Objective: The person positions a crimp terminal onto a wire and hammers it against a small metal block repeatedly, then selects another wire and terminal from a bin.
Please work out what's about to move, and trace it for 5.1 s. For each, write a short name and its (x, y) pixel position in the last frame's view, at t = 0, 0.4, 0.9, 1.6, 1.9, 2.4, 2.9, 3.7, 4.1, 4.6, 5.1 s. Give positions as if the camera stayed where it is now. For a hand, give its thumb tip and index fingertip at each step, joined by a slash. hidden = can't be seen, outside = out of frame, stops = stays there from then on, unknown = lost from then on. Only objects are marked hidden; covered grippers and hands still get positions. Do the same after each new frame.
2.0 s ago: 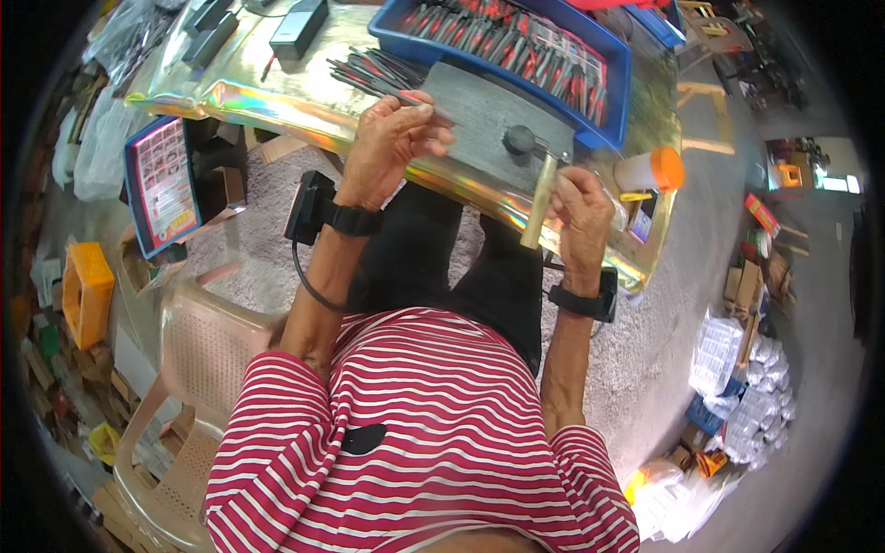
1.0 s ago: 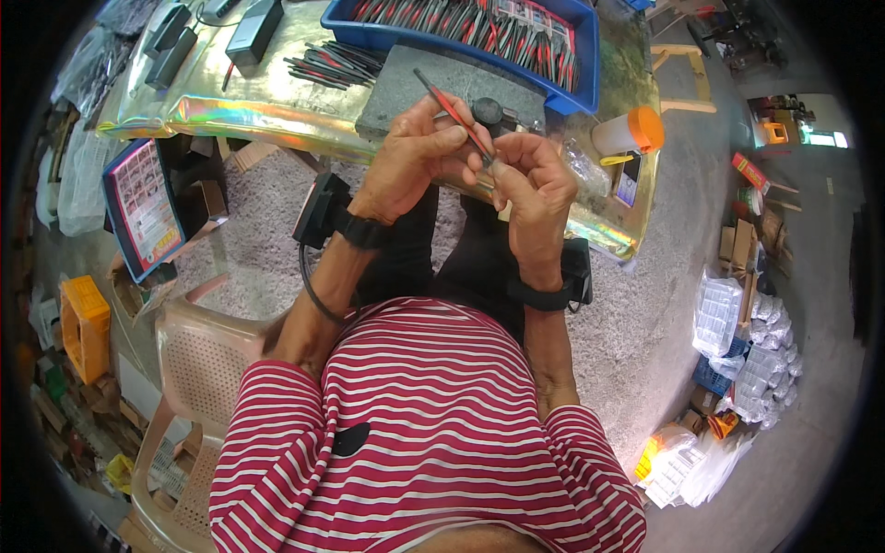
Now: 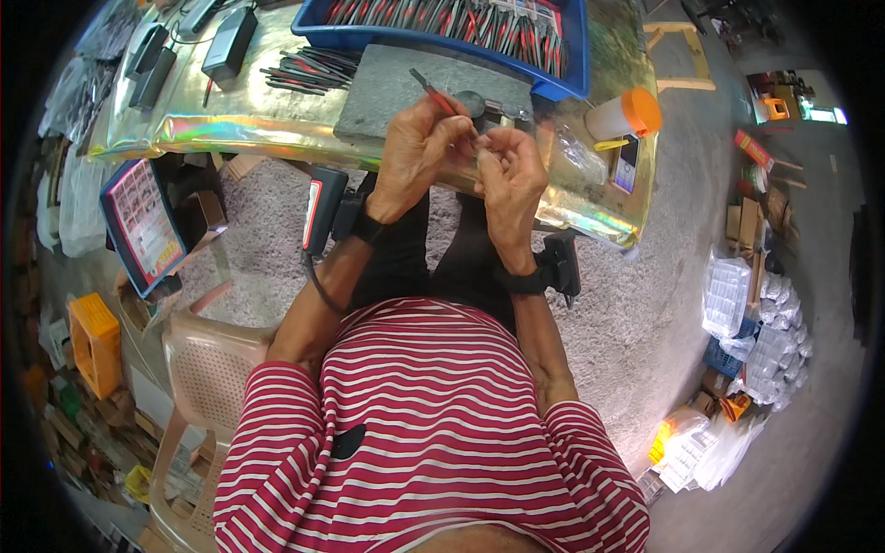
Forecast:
wooden-handled hammer: (506, 123) (506, 123) (506, 123) (508, 156) (555, 129) (558, 125) (550, 130) (508, 158) stops
red and black wire piece: (441, 101) (455, 77) (461, 78) (485, 89) (490, 90) (490, 91) (487, 98) (474, 36) hidden hidden hidden
left hand: (467, 122)/(467, 120) (470, 92)/(470, 92) (472, 95)/(468, 94) (469, 108)/(482, 98) (467, 110)/(481, 101) (478, 107)/(486, 97) (480, 105)/(484, 95) (482, 61)/(478, 54) (497, 24)/(477, 26) (486, 31)/(474, 18) (427, 28)/(423, 17)
right hand: (484, 152)/(492, 136) (513, 151)/(520, 135) (518, 178)/(507, 193) (510, 165)/(490, 174) (553, 153)/(536, 170) (562, 156)/(578, 158) (555, 162)/(565, 156) (506, 168)/(486, 185) (541, 169)/(528, 181) (559, 160)/(555, 158) (563, 154)/(559, 154)

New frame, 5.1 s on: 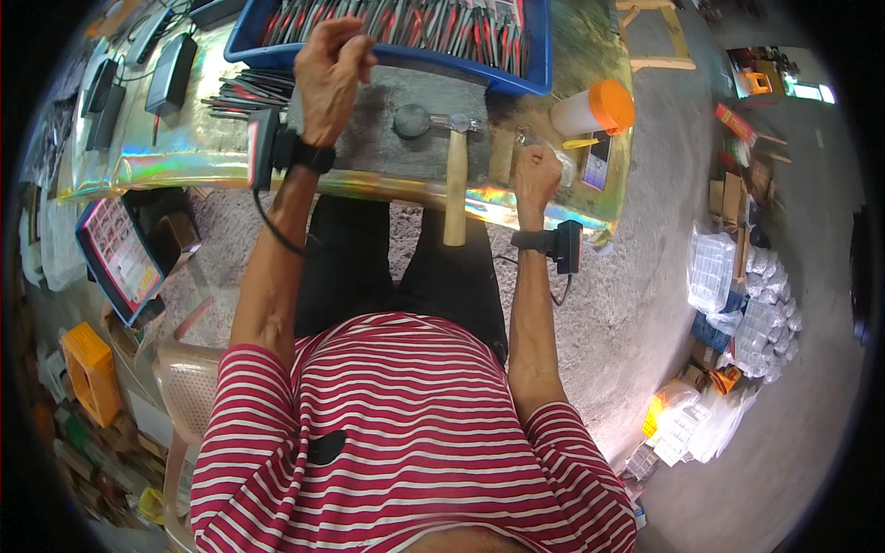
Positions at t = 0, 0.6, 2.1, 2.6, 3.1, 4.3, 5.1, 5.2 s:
red and black wire piece: hidden hidden (232, 132) (360, 126) (393, 134) (386, 157) (382, 126) (383, 120)
left hand: (364, 36)/(361, 23) (250, 128)/(250, 120) (236, 135)/(230, 124) (379, 138)/(383, 126) (406, 141)/(418, 132) (398, 151)/(401, 146) (413, 144)/(418, 141) (412, 136)/(415, 131)
right hand: (530, 151)/(526, 151) (528, 140)/(537, 151) (524, 152)/(527, 156) (508, 148)/(512, 148) (461, 173)/(463, 166) (441, 184)/(442, 170) (443, 171)/(448, 163) (441, 168)/(446, 158)

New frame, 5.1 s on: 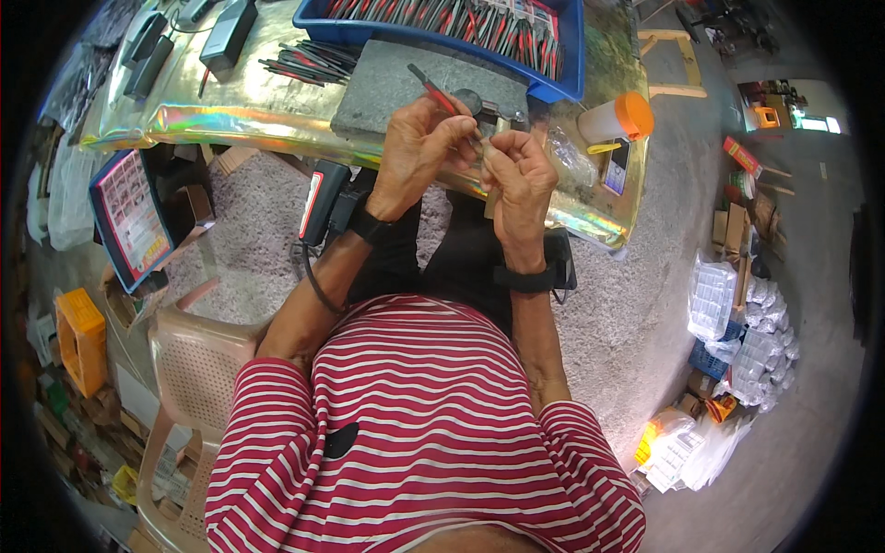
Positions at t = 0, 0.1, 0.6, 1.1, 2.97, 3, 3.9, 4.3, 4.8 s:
wooden-handled hammer: (499, 131) (499, 131) (499, 131) (499, 131) (552, 118) (555, 124) (497, 156) stops
red and black wire piece: (442, 100) (443, 95) (454, 73) (456, 75) (488, 90) (490, 96) (490, 24) hidden hidden
left hand: (469, 118)/(472, 118) (468, 112)/(469, 110) (468, 85)/(468, 86) (467, 91)/(465, 91) (481, 111)/(480, 99) (481, 113)/(479, 102) (495, 35)/(485, 35) (490, 32)/(477, 26) (506, 36)/(497, 34)
right hand: (491, 147)/(495, 143) (490, 144)/(494, 138) (529, 160)/(527, 152) (507, 183)/(488, 190) (577, 155)/(587, 159) (556, 155)/(568, 157) (503, 167)/(480, 187) (545, 167)/(535, 170) (551, 159)/(550, 160)

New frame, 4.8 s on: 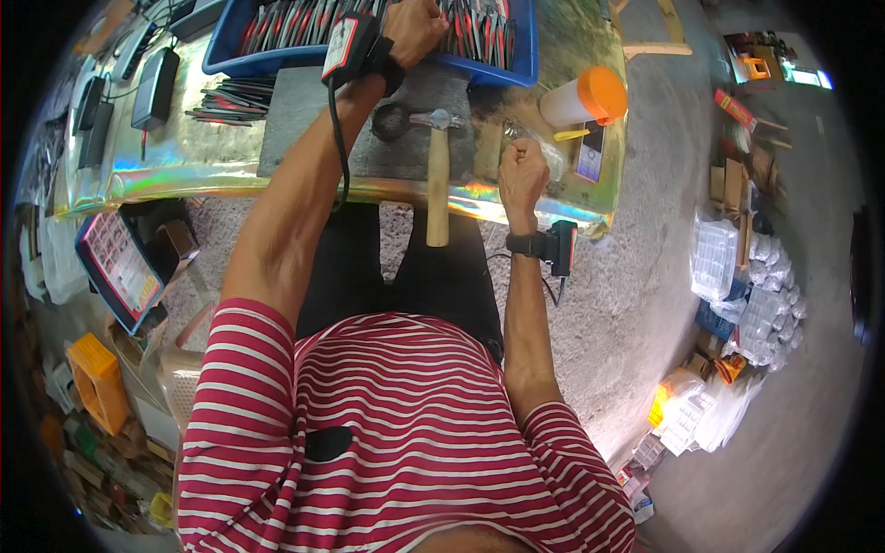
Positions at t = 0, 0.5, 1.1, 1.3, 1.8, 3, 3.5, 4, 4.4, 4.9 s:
red and black wire piece: hidden hidden hidden hidden hidden hidden hidden hidden (209, 115) (224, 143)
left hand: (441, 20)/(432, 19) (281, 68)/(280, 56) (234, 134)/(234, 126) (236, 133)/(234, 126) (236, 135)/(236, 128) (243, 132)/(245, 122) (243, 125)/(252, 113) (251, 117)/(245, 118) (229, 123)/(208, 121) (228, 149)/(227, 138)

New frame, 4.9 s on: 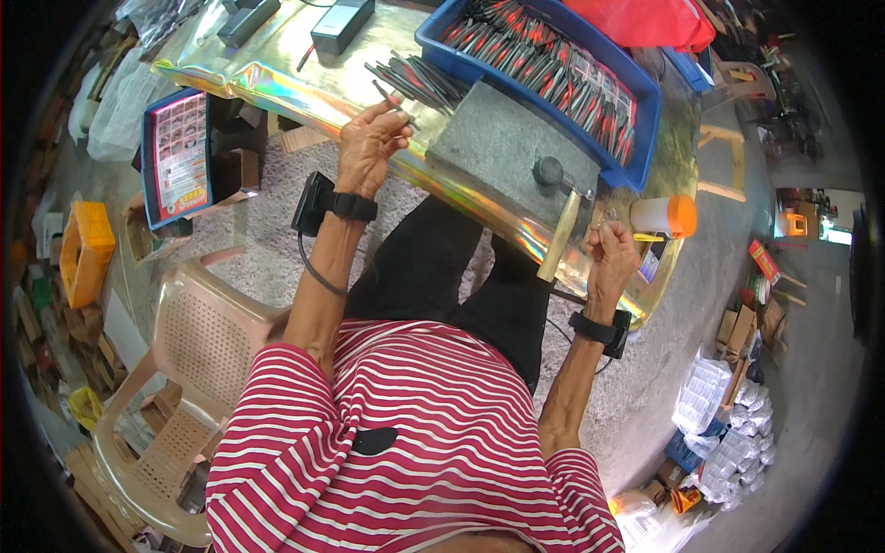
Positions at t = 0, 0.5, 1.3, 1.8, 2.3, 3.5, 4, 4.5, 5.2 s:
wooden-handled hammer: (563, 227) (563, 227) (563, 227) (563, 227) (563, 227) (558, 225) (566, 227) (632, 209) (698, 225)
red and black wire piece: (396, 106) (519, 179) (531, 195) (520, 178) (525, 161) (545, 138) (557, 148) (568, 163) (571, 161)
left hand: (399, 113)/(396, 104) (521, 180)/(531, 183) (533, 198)/(546, 196) (539, 194)/(543, 190) (544, 180)/(546, 180) (550, 155)/(550, 154) (553, 164)/(552, 159) (550, 170)/(560, 166) (552, 170)/(563, 163)
right hand: (607, 224)/(604, 223) (574, 210)/(570, 208) (574, 223)/(577, 222) (564, 217)/(563, 217) (560, 208)/(551, 198) (555, 235)/(540, 238) (564, 235)/(545, 232) (625, 231)/(611, 240) (670, 252)/(682, 247)

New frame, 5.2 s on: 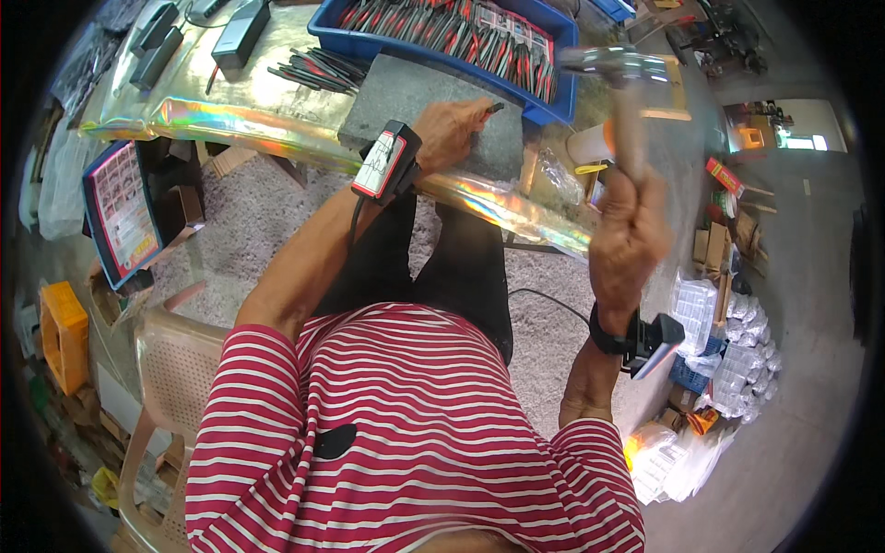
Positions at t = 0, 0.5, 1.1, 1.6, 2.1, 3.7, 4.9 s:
wooden-handled hammer: (629, 135) (550, 157) (497, 176) stops
red and black wire piece: (491, 111) (498, 114) (493, 58) hidden hidden hidden hidden
left hand: (473, 123)/(482, 114) (482, 125)/(483, 118) (500, 81)/(496, 79) (535, 70)/(516, 61) (523, 78)/(509, 66) (303, 95)/(314, 69) (305, 91)/(280, 86)
right hand: (608, 173)/(621, 166) (546, 177)/(551, 190) (493, 180)/(484, 203) (537, 182)/(535, 185) (540, 176)/(539, 178) (544, 178)/(544, 177) (551, 185)/(554, 182)

